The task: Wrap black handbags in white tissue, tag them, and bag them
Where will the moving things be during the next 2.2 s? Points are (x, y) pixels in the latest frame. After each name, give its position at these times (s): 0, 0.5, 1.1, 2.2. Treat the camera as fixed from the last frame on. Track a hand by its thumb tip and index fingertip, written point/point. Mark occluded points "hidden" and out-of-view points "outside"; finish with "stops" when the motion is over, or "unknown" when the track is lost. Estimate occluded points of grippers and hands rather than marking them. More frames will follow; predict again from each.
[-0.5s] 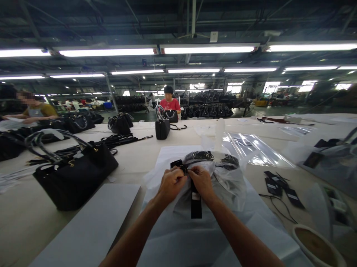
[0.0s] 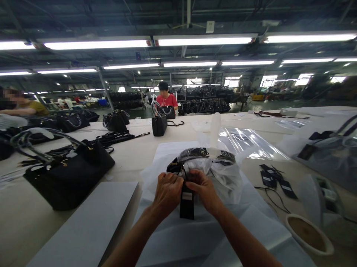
black hang tag with cord: (187, 203) (197, 192) (191, 189) (186, 176)
left hand: (181, 182)/(181, 187) (182, 188)/(179, 192) (182, 198)/(176, 206) (177, 187)/(185, 185)
right hand: (187, 183)/(190, 173) (195, 194)/(193, 193) (191, 200)/(188, 200) (188, 188)/(187, 202)

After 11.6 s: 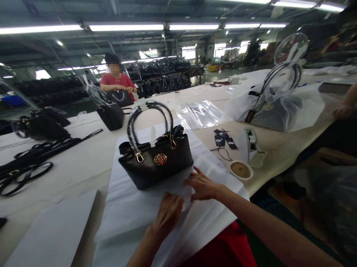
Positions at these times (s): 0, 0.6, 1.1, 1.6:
white tissue wrapping sheet: (170, 208) (163, 187) (159, 166) (156, 170)
left hand: (179, 201)/(181, 208) (160, 176)/(161, 181) (156, 149)/(153, 153) (152, 136)/(140, 120)
right hand: (191, 201)/(183, 186) (185, 223)/(176, 213) (192, 223)/(195, 218) (161, 155)/(163, 160)

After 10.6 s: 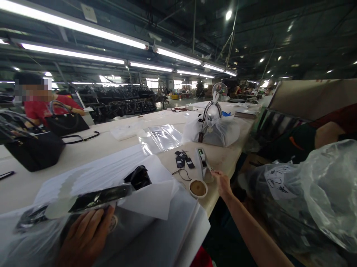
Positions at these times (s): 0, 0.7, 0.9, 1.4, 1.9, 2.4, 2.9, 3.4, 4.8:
black handbag with gold emblem: (92, 226) (101, 227) (101, 225) (98, 222) (100, 223) (102, 221) (103, 223) (97, 217) (97, 217)
white tissue wrapping sheet: (106, 226) (104, 230) (101, 230) (99, 227) (101, 227) (100, 228) (101, 229) (95, 220) (95, 220)
left hand: (106, 221)/(113, 208) (107, 219)/(115, 203) (107, 223)/(115, 207) (100, 234)/(108, 217) (100, 221)/(102, 202) (100, 222)/(102, 203) (100, 222)/(104, 203) (86, 215)/(30, 192) unknown

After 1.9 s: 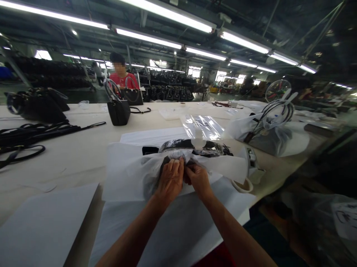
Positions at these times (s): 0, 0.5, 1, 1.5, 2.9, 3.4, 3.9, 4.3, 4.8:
white tissue wrapping sheet: (174, 176) (172, 177) (173, 177) (169, 170) stops
black hang tag with cord: (224, 153) (224, 153) (224, 153) (224, 153) (224, 153) (226, 152) (242, 156) (220, 203) (215, 210)
left hand: (181, 171)/(183, 159) (181, 171)/(184, 159) (180, 171)/(186, 160) (198, 160)/(194, 131) unknown
right hand: (183, 166)/(184, 172) (185, 168)/(189, 166) (190, 172)/(188, 172) (194, 202)/(190, 194) (226, 159)/(225, 159) (225, 147)/(223, 149) (243, 152)/(244, 155) (223, 193)/(222, 199) (219, 198)/(218, 203)

